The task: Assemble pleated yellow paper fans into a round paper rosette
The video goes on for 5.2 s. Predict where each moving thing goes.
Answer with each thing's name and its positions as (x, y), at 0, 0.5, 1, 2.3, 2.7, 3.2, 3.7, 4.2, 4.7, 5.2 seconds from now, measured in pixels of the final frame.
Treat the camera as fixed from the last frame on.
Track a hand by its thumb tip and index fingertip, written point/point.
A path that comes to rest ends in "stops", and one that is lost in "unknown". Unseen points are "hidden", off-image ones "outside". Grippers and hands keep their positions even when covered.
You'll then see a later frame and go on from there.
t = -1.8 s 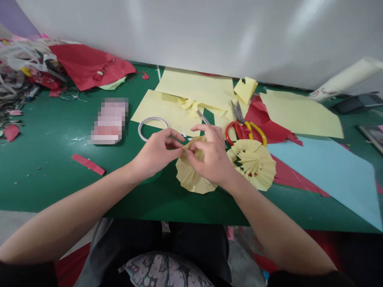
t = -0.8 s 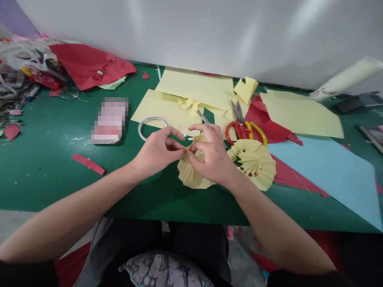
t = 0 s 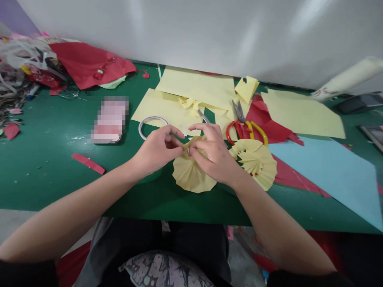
plain pleated yellow paper rosette: (194, 166) (197, 166) (197, 164) (197, 166) (198, 162) (197, 160) stops
left hand: (183, 149)/(183, 139) (185, 150)/(184, 142) (185, 149)/(183, 141) (186, 145)/(183, 139) (186, 144)/(180, 137) (184, 142)/(175, 135) stops
right hand: (191, 149)/(191, 158) (190, 149)/(192, 160) (190, 148)/(193, 159) (190, 145)/(192, 152) (189, 146)/(192, 151) stops

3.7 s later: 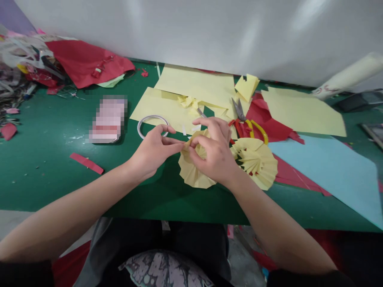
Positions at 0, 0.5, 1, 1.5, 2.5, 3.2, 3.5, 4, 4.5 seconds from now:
plain pleated yellow paper rosette: (197, 160) (198, 159) (198, 158) (198, 158) (196, 155) (197, 155) (199, 159) (195, 153) (188, 160)
left hand: (185, 143)/(175, 133) (186, 143)/(175, 134) (186, 145)/(175, 134) (185, 143)/(174, 132) (185, 147)/(175, 134) (185, 146)/(175, 133) (186, 143)/(175, 131) (185, 148)/(179, 136) (175, 138)/(164, 125)
right hand: (189, 146)/(194, 153) (189, 147)/(193, 153) (192, 145)/(194, 153) (192, 144)/(194, 152) (193, 144)/(194, 151) (194, 143)/(193, 150) (194, 143)/(195, 149) (195, 144)/(195, 151) (197, 145)/(197, 154)

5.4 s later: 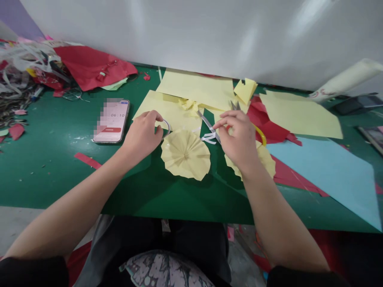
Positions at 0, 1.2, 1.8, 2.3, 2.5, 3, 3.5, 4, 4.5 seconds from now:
plain pleated yellow paper rosette: (186, 155) (186, 155) (186, 155) (186, 155) (186, 155) (186, 155) (186, 155) (186, 155) (185, 176)
thin roll of white tape: (157, 129) (179, 122) (173, 119) (171, 118) (172, 120) (179, 125) (165, 114) (157, 129) (157, 129)
left hand: (158, 128)/(163, 123) (178, 134)/(179, 132) (177, 133)/(178, 132) (175, 132)/(178, 130) (177, 133)/(179, 132) (185, 141)/(186, 141) (172, 125)/(176, 127) (181, 137)/(182, 142) (181, 148)/(183, 154)
right hand: (221, 126)/(213, 131) (191, 144)/(184, 125) (191, 144)/(185, 130) (192, 143)/(181, 130) (199, 138)/(190, 127) (193, 143)/(189, 142) (192, 149)/(190, 153) (199, 136)/(194, 138) (192, 149)/(193, 135)

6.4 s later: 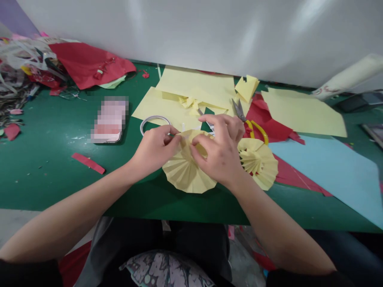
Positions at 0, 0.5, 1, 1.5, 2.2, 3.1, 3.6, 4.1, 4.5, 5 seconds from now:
plain pleated yellow paper rosette: (189, 162) (191, 161) (190, 159) (190, 160) (189, 162) (191, 161) (182, 156) stops
left hand: (181, 137)/(180, 142) (189, 144)/(191, 147) (188, 144)/(192, 147) (188, 147)/(193, 147) (187, 147)/(192, 149) (188, 144)/(190, 147) (170, 129)/(177, 131) (133, 117)/(103, 96) (128, 115)/(98, 94) (126, 108)/(104, 96)
right hand: (193, 143)/(195, 150) (192, 143)/(193, 152) (193, 144)/(193, 154) (194, 146)/(194, 156) (192, 146)/(195, 157) (195, 146)/(195, 154) (220, 123)/(222, 134) (222, 121)/(217, 123) (223, 120)/(218, 125) (224, 146)/(234, 140)

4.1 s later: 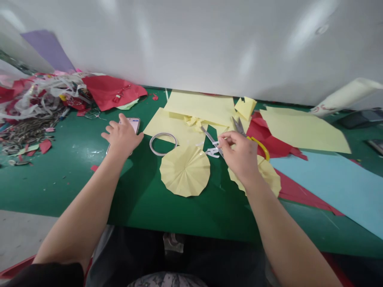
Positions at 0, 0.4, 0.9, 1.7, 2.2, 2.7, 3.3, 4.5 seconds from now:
plain pleated yellow paper rosette: (185, 170) (185, 170) (185, 170) (187, 145) (190, 147) (192, 145) (186, 146) (192, 153)
pleated yellow paper rosette with cut-outs: (260, 175) (260, 175) (260, 175) (260, 175) (260, 175) (260, 175) (254, 176) (193, 155)
left hand: (143, 134)/(119, 116) (139, 132)/(115, 115) (137, 126)/(120, 117) (172, 138)/(171, 140) (182, 148)/(179, 147) (182, 146)/(181, 142) (173, 142)/(171, 137) (181, 150)/(179, 137)
right hand: (222, 139)/(217, 141) (222, 139)/(219, 142) (224, 161)/(234, 156) (218, 134)/(211, 134) (195, 149)/(195, 149) (200, 144)/(198, 142) (234, 184)/(240, 178) (211, 141)/(217, 125)

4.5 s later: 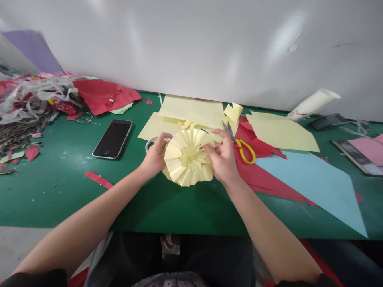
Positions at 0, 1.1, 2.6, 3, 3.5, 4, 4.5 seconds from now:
plain pleated yellow paper rosette: (187, 155) (185, 163) (184, 163) (185, 163) (188, 165) (187, 164) (186, 159)
left hand: (176, 153)/(174, 140) (167, 141)/(175, 146) (177, 154)/(172, 146) (174, 155)/(172, 144) (180, 157)/(169, 140) (183, 158)/(171, 137) (179, 155)/(176, 144)
right hand: (205, 144)/(209, 130) (200, 150)/(198, 143) (199, 154)/(196, 146) (192, 155)/(200, 142) (192, 155)/(198, 145) (193, 155)/(198, 145) (191, 163)/(196, 152)

